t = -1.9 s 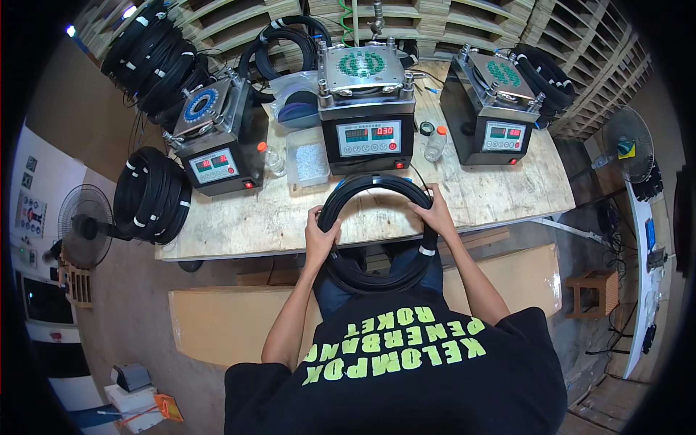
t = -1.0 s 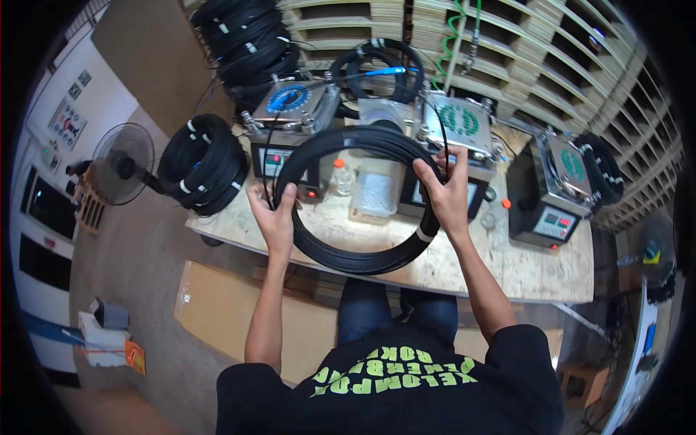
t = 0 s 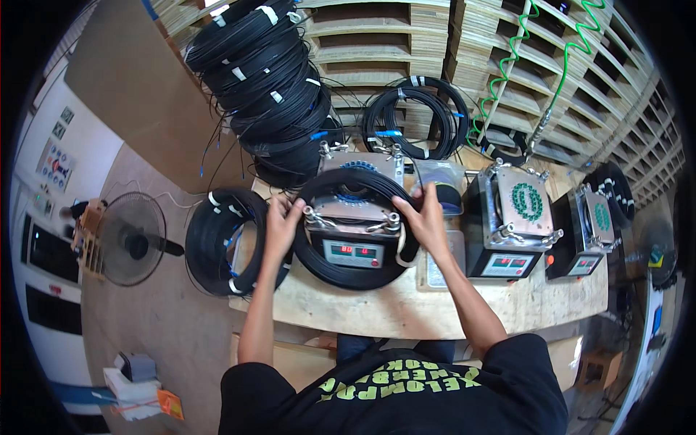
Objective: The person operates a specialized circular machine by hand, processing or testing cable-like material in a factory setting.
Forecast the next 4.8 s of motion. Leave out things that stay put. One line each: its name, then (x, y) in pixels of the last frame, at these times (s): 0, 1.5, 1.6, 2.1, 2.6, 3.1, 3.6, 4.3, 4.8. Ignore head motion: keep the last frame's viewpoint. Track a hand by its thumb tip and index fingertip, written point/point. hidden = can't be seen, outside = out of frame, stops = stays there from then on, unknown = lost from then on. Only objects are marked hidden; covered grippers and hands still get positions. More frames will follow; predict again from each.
coiled black cable with blue connectors: (355, 228) (323, 275) (321, 277) (340, 243) (352, 230) (353, 228) (354, 228) stops
left hand: (301, 201)/(290, 207) (302, 128)/(308, 109) (297, 123)/(305, 104) (302, 83)/(308, 72) (310, 88)/(314, 76) (315, 90)/(316, 84) (325, 102)/(324, 99) (334, 123)/(332, 116) (332, 127)/(331, 123)
right hand: (397, 199)/(419, 198) (353, 104)/(355, 87) (364, 96)/(359, 81) (360, 114)/(357, 104) (371, 154)/(361, 149) (360, 161)/(353, 156) (377, 157)/(374, 152) (378, 157)/(372, 154) (380, 163)/(374, 155)

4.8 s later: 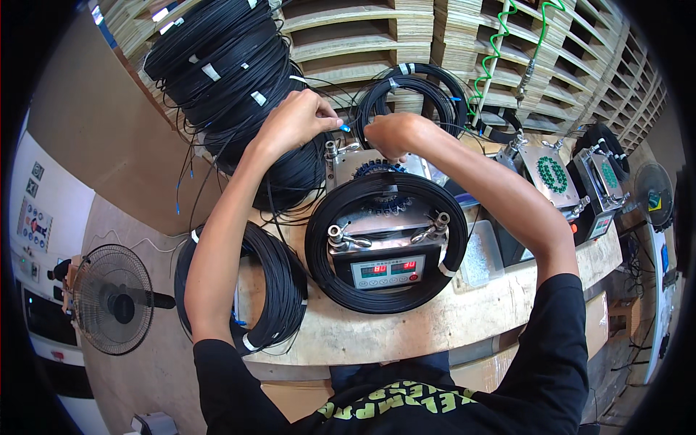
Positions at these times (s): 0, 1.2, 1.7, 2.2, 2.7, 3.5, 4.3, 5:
metal clamp with lever: (331, 150) (331, 150) (331, 150) (331, 150) (331, 150) (343, 146) (345, 144) (329, 148)
left hand: (337, 123)/(334, 119) (360, 160)/(357, 148) (365, 159)/(369, 147) (370, 143)/(365, 140) (343, 144)/(353, 143) (350, 148)/(359, 142) (344, 147)/(356, 141) (331, 131)/(330, 142)
right hand: (397, 160)/(385, 152) (392, 169)/(399, 162) (390, 170)/(399, 163) (388, 135)/(393, 138) (408, 119)/(398, 129) (426, 126)/(418, 132) (419, 130)/(411, 121) (415, 133)/(417, 119)

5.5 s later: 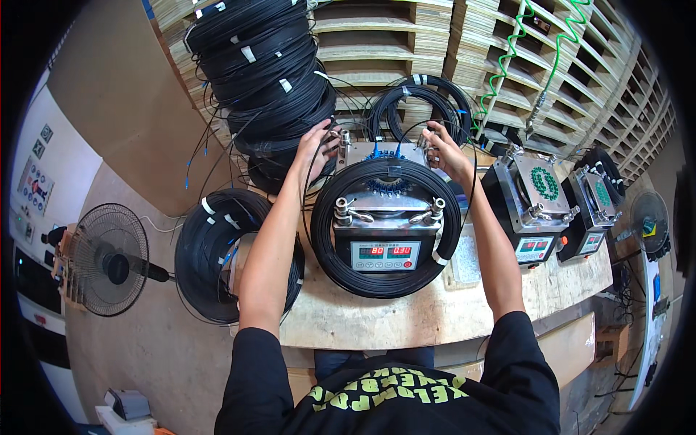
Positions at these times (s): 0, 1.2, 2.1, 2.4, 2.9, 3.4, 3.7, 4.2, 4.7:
left hand: (327, 122)/(332, 125) (368, 229)/(353, 219) (326, 220)/(317, 214) (327, 220)/(322, 215) (324, 217)/(321, 198) stops
right hand: (425, 133)/(425, 126) (447, 218)/(451, 204) (433, 226)/(446, 211) (408, 216)/(444, 203) (448, 222)/(453, 213) (457, 217)/(457, 209) (451, 212)/(458, 202) (449, 217)/(454, 206) (434, 230)/(458, 211)

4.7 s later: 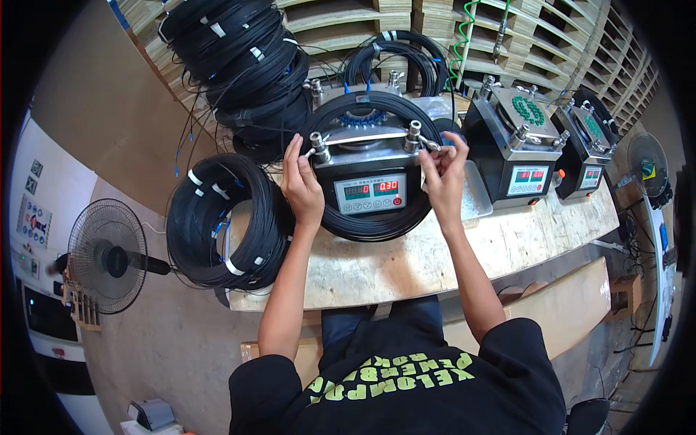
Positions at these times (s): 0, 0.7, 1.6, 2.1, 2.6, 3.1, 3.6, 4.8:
left hand: (301, 157)/(299, 140) (300, 156)/(299, 139) (302, 159)/(296, 151) (301, 155)/(298, 149) (323, 84)/(324, 91) (322, 86)/(315, 80) (313, 85)/(314, 84) (315, 89)/(319, 80)
right hand: (417, 158)/(438, 137) (394, 199)/(388, 163) (425, 144)/(432, 139) (432, 133)/(437, 139) (394, 66)/(398, 70) (393, 84)/(388, 62) (396, 85)/(394, 60) (396, 69)/(396, 61)

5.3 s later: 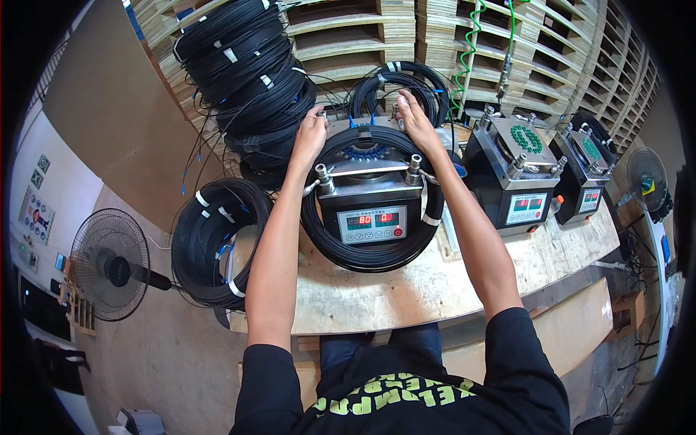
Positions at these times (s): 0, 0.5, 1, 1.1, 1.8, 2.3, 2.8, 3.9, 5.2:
left hand: (321, 118)/(324, 108) (322, 118)/(325, 109) (328, 120)/(325, 109) (326, 119)/(324, 110) (329, 114)/(324, 108) (333, 116)/(326, 109) (331, 113)/(326, 110) stops
right hand: (400, 99)/(401, 93) (400, 100)/(401, 92) (395, 102)/(401, 93) (394, 104)/(401, 92) (395, 113)/(398, 94) (388, 104)/(403, 86) (394, 110)/(400, 91) (394, 105)/(403, 92) (399, 105)/(398, 92)

